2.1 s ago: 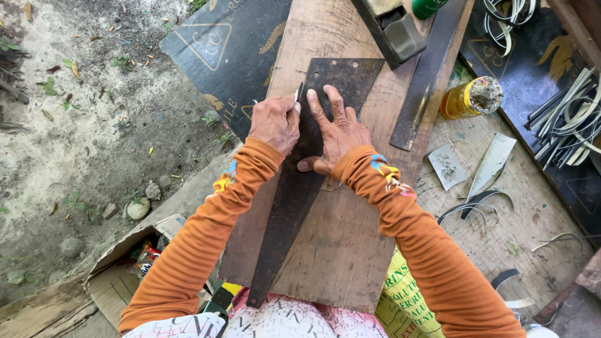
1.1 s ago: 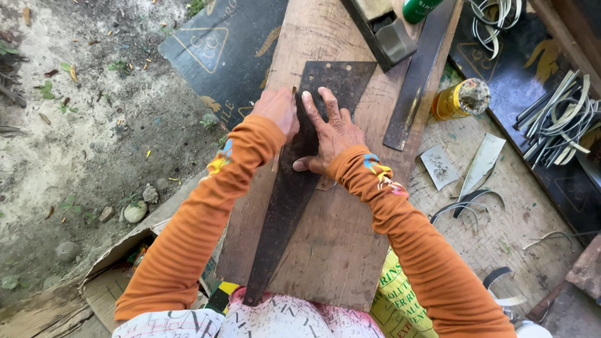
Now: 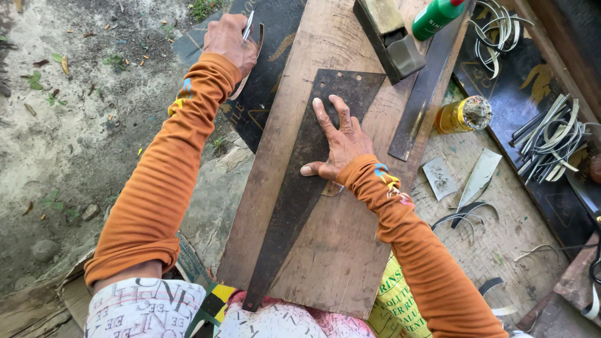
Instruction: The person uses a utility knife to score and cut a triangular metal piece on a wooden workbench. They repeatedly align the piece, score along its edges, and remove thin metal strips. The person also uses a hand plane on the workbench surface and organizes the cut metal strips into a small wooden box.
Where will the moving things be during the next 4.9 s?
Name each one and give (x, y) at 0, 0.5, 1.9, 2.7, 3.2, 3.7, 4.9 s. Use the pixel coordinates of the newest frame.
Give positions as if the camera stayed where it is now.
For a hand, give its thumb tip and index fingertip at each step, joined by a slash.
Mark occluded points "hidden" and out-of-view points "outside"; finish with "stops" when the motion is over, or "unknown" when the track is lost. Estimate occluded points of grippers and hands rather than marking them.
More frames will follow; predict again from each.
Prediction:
tapered dark metal saw blade: (305, 177) (305, 177) (326, 172) (326, 172) (325, 186) (324, 181) (310, 166)
small silver knife: (248, 26) (212, 219) (243, 286) (243, 289) (235, 301) (238, 296) (234, 292)
brown and white sheet scrap: (332, 190) hidden (348, 187) (355, 172) (360, 170) (352, 184) (342, 166)
left hand: (246, 36)/(245, 35) (227, 221)/(222, 232) (260, 290)/(265, 288) (261, 292)/(267, 288) (254, 304)/(261, 305) (255, 298)/(261, 293) (252, 287)/(255, 280)
right hand: (305, 176)/(316, 101) (305, 169)/(318, 116) (347, 194)/(350, 173) (350, 179)/(350, 137) (351, 174)/(348, 145) (347, 188)/(350, 155) (339, 179)/(352, 143)

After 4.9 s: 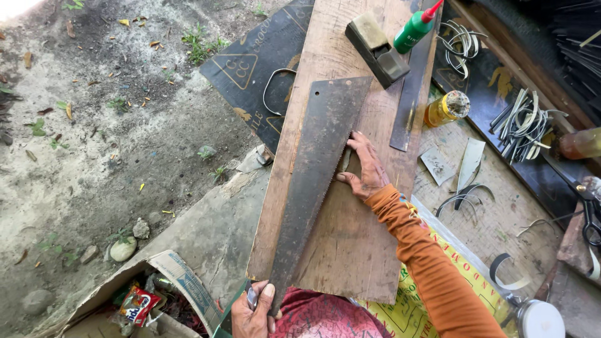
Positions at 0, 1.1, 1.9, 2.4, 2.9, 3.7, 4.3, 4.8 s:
brown and white sheet scrap: (344, 161) (336, 160) (333, 160) (335, 159) (335, 159) (335, 158) (328, 153) (322, 148)
left hand: (269, 290)/(271, 286) (267, 288)/(268, 284) (269, 288)/(270, 295) (269, 288)/(270, 298) stops
right hand: (341, 176)/(349, 142) (335, 181)/(334, 137) (333, 181)/(332, 137) (333, 181)/(333, 136) (333, 180)/(333, 136) (334, 181)/(334, 136) (332, 182)/(313, 112) (331, 179)/(317, 112)

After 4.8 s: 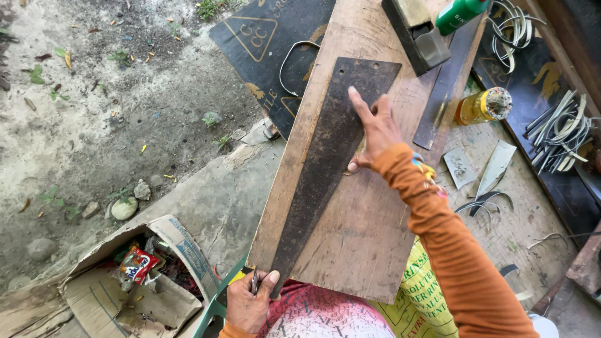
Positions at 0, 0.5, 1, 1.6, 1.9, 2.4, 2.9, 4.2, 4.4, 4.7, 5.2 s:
small silver knife: (254, 282) (251, 279) (252, 279) (250, 282) (204, 237) (301, 104) (323, 87) (321, 88) (320, 97) (306, 144) (274, 142)
left hand: (274, 275)/(274, 284) (272, 272)/(272, 282) (273, 272)/(273, 284) (267, 279)/(267, 289) (220, 236)/(213, 220) (302, 111)/(307, 110) (321, 93)/(323, 96) (319, 95)/(314, 94) (316, 102)/(313, 106) (302, 153)/(302, 157) (281, 156)/(283, 143)
right hand: (351, 169)/(346, 92) (348, 172)/(346, 111) (337, 173)/(347, 103) (325, 163)/(334, 86) (322, 160)/(334, 85) (320, 160)/(336, 85) (321, 162)/(336, 86) (322, 163)/(334, 87) (322, 163)/(335, 87) (322, 161)/(336, 86) (324, 156)/(344, 102)

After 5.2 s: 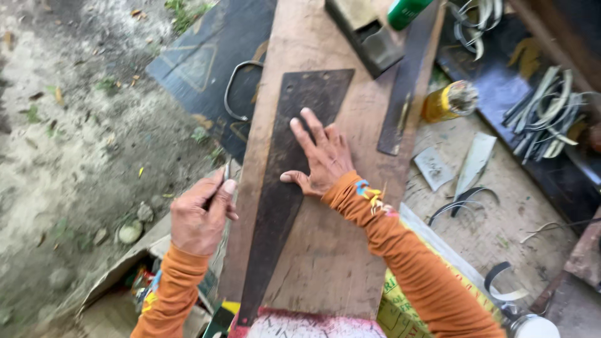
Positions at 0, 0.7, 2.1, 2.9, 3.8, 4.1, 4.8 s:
small silver knife: (226, 175) (369, 74) (363, 73) (353, 51) (369, 72) (367, 53) (373, 56)
left hand: (235, 188)/(238, 173) (364, 68)/(357, 78) (362, 66)/(353, 72) (347, 65)/(346, 65) (367, 73)/(364, 70) stops
right hand: (290, 175)/(299, 118) (374, 81)/(426, 49) (374, 80)/(423, 52) stops

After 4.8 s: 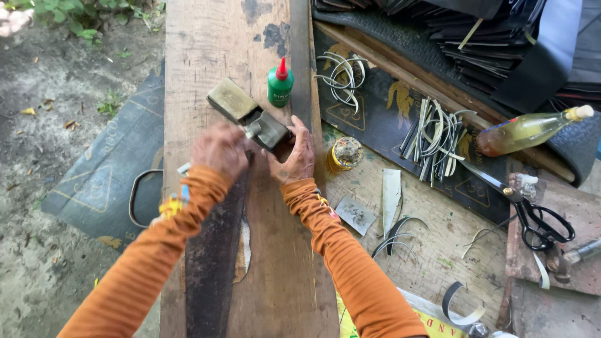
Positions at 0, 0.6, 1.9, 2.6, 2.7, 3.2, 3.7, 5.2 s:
small silver knife: (250, 132) (251, 140) (243, 128) (250, 144) (247, 138) (246, 134) (245, 134) (133, 264)
left hand: (246, 147)/(248, 143) (247, 149)/(250, 144) (245, 143)/(241, 140) (247, 137)/(243, 143) (248, 137)/(244, 143) (242, 143)/(240, 144) (248, 131)/(242, 132) (133, 271)/(145, 266)

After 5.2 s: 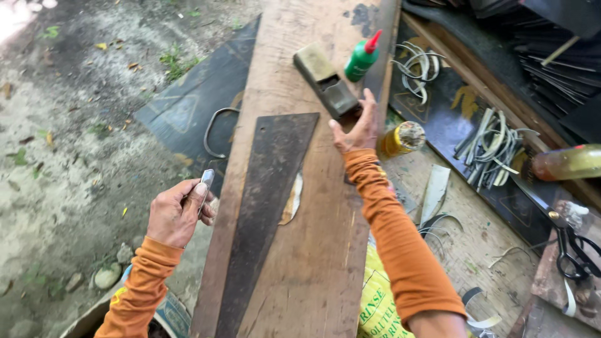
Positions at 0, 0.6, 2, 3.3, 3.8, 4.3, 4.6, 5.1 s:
small silver knife: (206, 180) (216, 176) (202, 162) (246, 134) (248, 133) (251, 133) (252, 134) (240, 181)
left hand: (205, 186)/(213, 185) (204, 178)/(208, 179) (202, 172)/(208, 169) (244, 138)/(245, 141) (245, 142)/(244, 141) (248, 142)/(246, 141) (248, 144)/(246, 141) (236, 196)/(238, 197)
right hand: (334, 120)/(369, 88) (268, 182)/(268, 170) (256, 200)/(257, 131) (253, 204)/(253, 134) (254, 203)/(254, 133) (258, 202)/(256, 134) (258, 202)/(257, 134) (253, 206)/(255, 135)

